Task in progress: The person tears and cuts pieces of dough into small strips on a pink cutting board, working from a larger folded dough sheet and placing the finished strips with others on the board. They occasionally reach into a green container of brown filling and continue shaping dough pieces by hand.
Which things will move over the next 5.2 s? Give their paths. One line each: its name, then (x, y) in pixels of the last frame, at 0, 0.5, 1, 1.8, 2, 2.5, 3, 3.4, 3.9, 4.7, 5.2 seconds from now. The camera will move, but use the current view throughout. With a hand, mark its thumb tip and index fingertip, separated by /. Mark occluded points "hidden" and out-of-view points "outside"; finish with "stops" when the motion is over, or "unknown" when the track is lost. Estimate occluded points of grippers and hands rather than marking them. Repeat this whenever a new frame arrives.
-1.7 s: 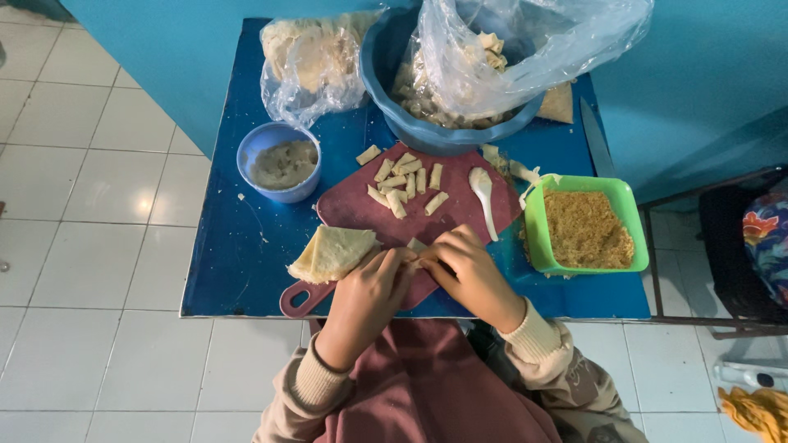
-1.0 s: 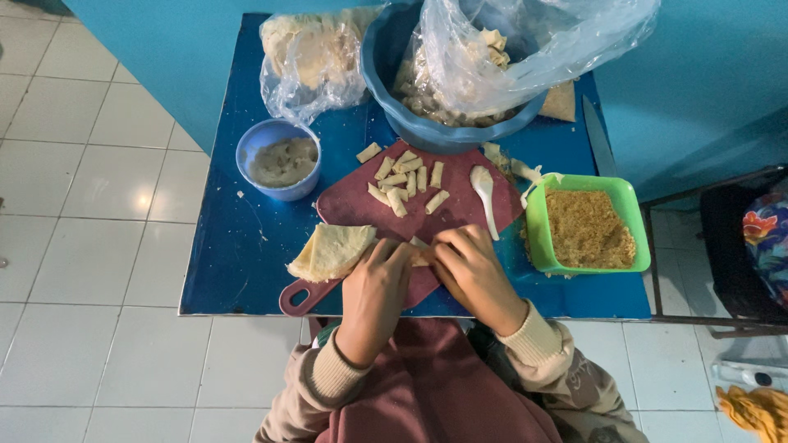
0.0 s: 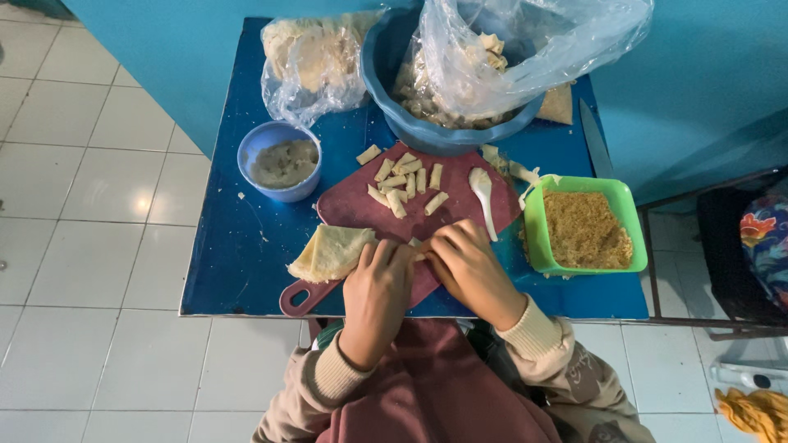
white plastic spoon: (484, 197) (484, 197) (484, 197) (484, 197) (484, 197) (484, 197) (484, 197) (478, 188) (458, 234) (445, 241) (460, 218)
small dough wrapper piece: (417, 251) (414, 249) (418, 252) (420, 203) stops
small dough wrapper piece: hidden hidden hidden hidden hidden (358, 236) (299, 199) (430, 248) (434, 258) stops
left hand: (410, 260)/(411, 253) (412, 263)/(403, 234) (405, 276)/(411, 249) (359, 255)/(355, 236) (351, 249)/(347, 241) (353, 245)/(345, 242) (304, 219)/(295, 211) (440, 280)/(442, 267) (429, 289)/(434, 270) stops
right hand: (429, 257)/(428, 247) (434, 265)/(427, 244) (435, 263)/(424, 246) (428, 205)/(423, 168) (423, 228)/(414, 201) (379, 269)/(372, 241) (411, 242)/(398, 220) (485, 207)/(495, 170) (480, 258)/(452, 237) (465, 264)/(441, 244) (486, 238)/(475, 225)

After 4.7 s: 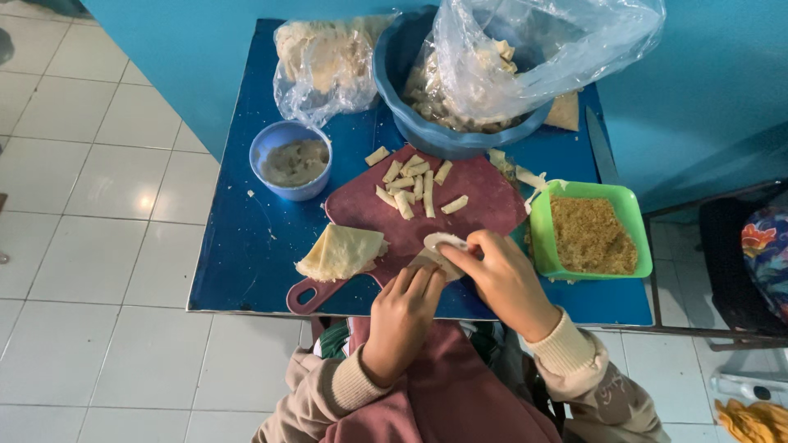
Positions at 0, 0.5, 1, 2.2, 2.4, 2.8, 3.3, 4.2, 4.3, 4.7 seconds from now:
white plastic spoon: (451, 244) (465, 222) (441, 231) (483, 215) stops
left hand: (437, 290)/(439, 274) (437, 290)/(438, 276) (437, 289)/(439, 276) (414, 272)/(401, 263) (416, 270)/(404, 264) (410, 270)/(399, 269) (417, 275)/(396, 273) (407, 267)/(399, 267) (411, 269)/(403, 267) (422, 272)/(418, 266)
right hand: (468, 267)/(445, 247) (490, 242)/(480, 229) (473, 249)/(459, 235) (567, 248)/(560, 244) (576, 237)/(571, 235) (528, 231)/(533, 229) (430, 277)/(429, 260) (454, 269)/(462, 260) (452, 270)/(462, 260) (448, 268)/(452, 251)

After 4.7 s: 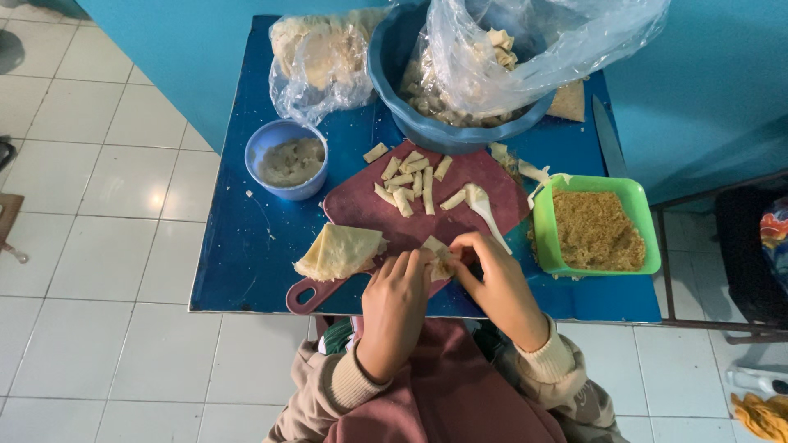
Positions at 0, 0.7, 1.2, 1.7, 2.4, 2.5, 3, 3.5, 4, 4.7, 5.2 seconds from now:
small dough wrapper piece: (436, 260) (433, 255) (432, 251) (435, 252) (434, 246) (434, 245) (434, 241) (433, 237) (427, 214) stops
small dough wrapper piece: hidden hidden hidden hidden hidden hidden hidden hidden (356, 239) (436, 226) (439, 251)
left hand: (424, 268)/(420, 263) (424, 283)/(428, 267) (436, 269)/(424, 263) (431, 253)/(428, 252) (424, 265)/(429, 253) (426, 263)/(430, 249) (414, 271)/(419, 230) (372, 269)/(371, 248) (348, 243)/(342, 241) (425, 244)/(426, 232) (436, 283)/(444, 263)
right hand: (451, 264)/(455, 247) (444, 273)/(437, 260) (441, 265)/(438, 257) (446, 259)/(443, 252) (445, 263)/(443, 248) (448, 261)/(444, 245) (448, 274)/(437, 236) (460, 251)/(442, 235) (434, 259)/(405, 224) (487, 217)/(497, 188) (489, 228)/(493, 210)

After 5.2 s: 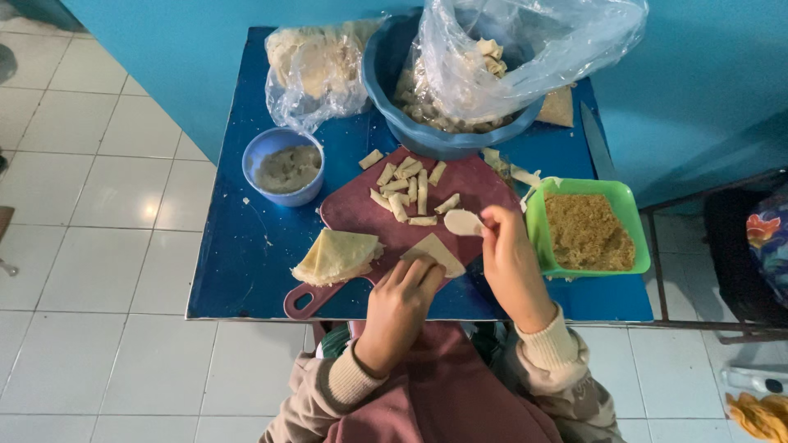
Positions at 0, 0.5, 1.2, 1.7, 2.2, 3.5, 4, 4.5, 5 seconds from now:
white plastic spoon: (469, 224) (447, 243) (445, 238) (435, 239) (486, 194) (482, 218) stops
left hand: (432, 287)/(440, 267) (439, 302)/(449, 279) (439, 302)/(448, 279) (439, 299)/(448, 277) (436, 298)/(446, 277) (416, 281)/(418, 263) (420, 282)/(395, 269) (419, 281)/(399, 274) (424, 280)/(406, 265)
right hand: (484, 232)/(487, 214) (462, 246)/(456, 239) (463, 237)/(459, 236) (455, 241)/(450, 239) (502, 214)/(501, 209) (582, 234)/(581, 232) (459, 251)/(458, 249) (434, 275)/(427, 258) (442, 268)/(439, 258)

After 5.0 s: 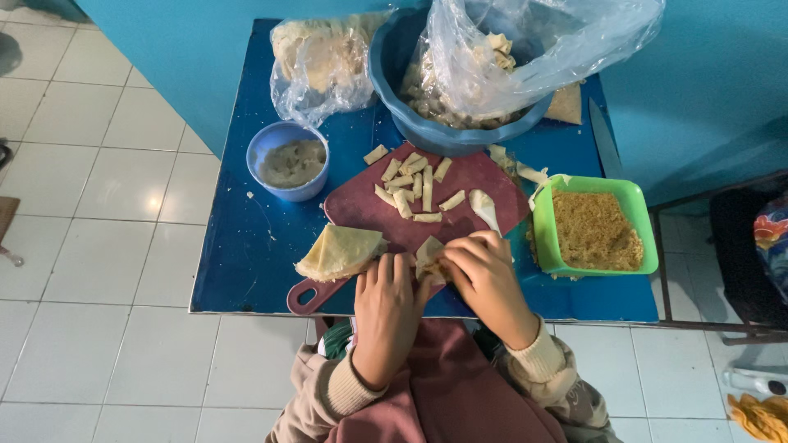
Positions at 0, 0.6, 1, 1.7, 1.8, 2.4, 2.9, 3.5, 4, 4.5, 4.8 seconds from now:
small dough wrapper piece: (430, 258) (438, 261) (438, 260) (434, 258) (434, 260) (431, 251) (432, 251) (432, 248) (432, 245) (425, 233) (433, 235)
left hand: (428, 277)/(410, 261) (426, 277)/(421, 266) (429, 275)/(426, 267) (432, 277)/(423, 263) (436, 288)/(422, 269) (436, 278)/(422, 265) (429, 256)/(420, 245) (430, 266)/(428, 257) (421, 265)/(422, 232) (378, 263)/(382, 227) (370, 258)/(355, 229)
right hand: (445, 265)/(442, 254) (460, 266)/(468, 253) (454, 265)/(462, 255) (446, 274)/(440, 264) (446, 273)/(442, 261) (442, 267)/(439, 260) (447, 261)/(443, 252) (450, 269)/(445, 253) (449, 275)/(441, 250) (450, 245)/(426, 210) (462, 254)/(446, 237)

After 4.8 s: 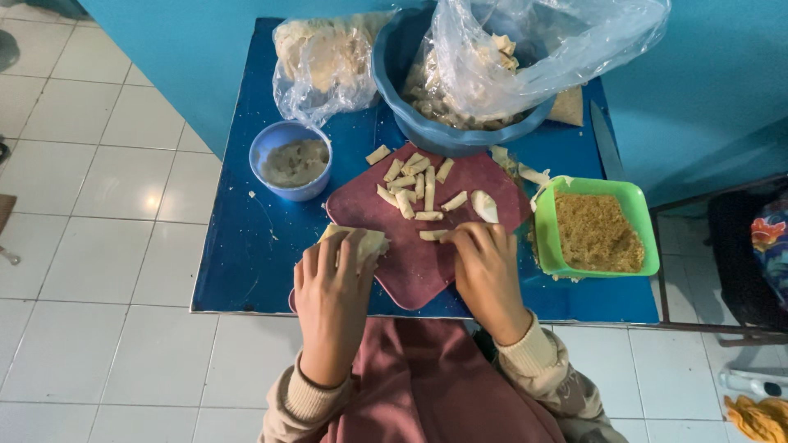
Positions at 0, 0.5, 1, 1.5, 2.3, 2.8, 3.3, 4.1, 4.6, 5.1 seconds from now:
small dough wrapper piece: (433, 235) (433, 227) (419, 210) hidden hidden hidden hidden hidden hidden hidden
bunch of small dough rolls: (412, 183) (417, 180) (416, 181) (409, 182) (415, 180) (417, 167) outside hidden hidden hidden
small dough wrapper piece: hidden hidden hidden hidden hidden hidden hidden hidden (359, 232) (325, 209)
left hand: (371, 259)/(357, 229) (380, 145)/(372, 128) (403, 159)/(407, 141) (405, 182)/(407, 150) (413, 200)/(413, 159) (426, 182)/(403, 154) (465, 65)/(452, 55) (373, 241)/(378, 218) (348, 247)/(346, 238) (305, 200)/(304, 197)
right hand: (462, 255)/(446, 237) (443, 234)/(457, 186) (433, 216)/(429, 157) (433, 208)/(419, 141) (405, 184)/(388, 149) (386, 158)/(391, 162) (481, 69)/(464, 34) (479, 241)/(475, 215) (395, 277)/(382, 256) (381, 267)/(361, 243)

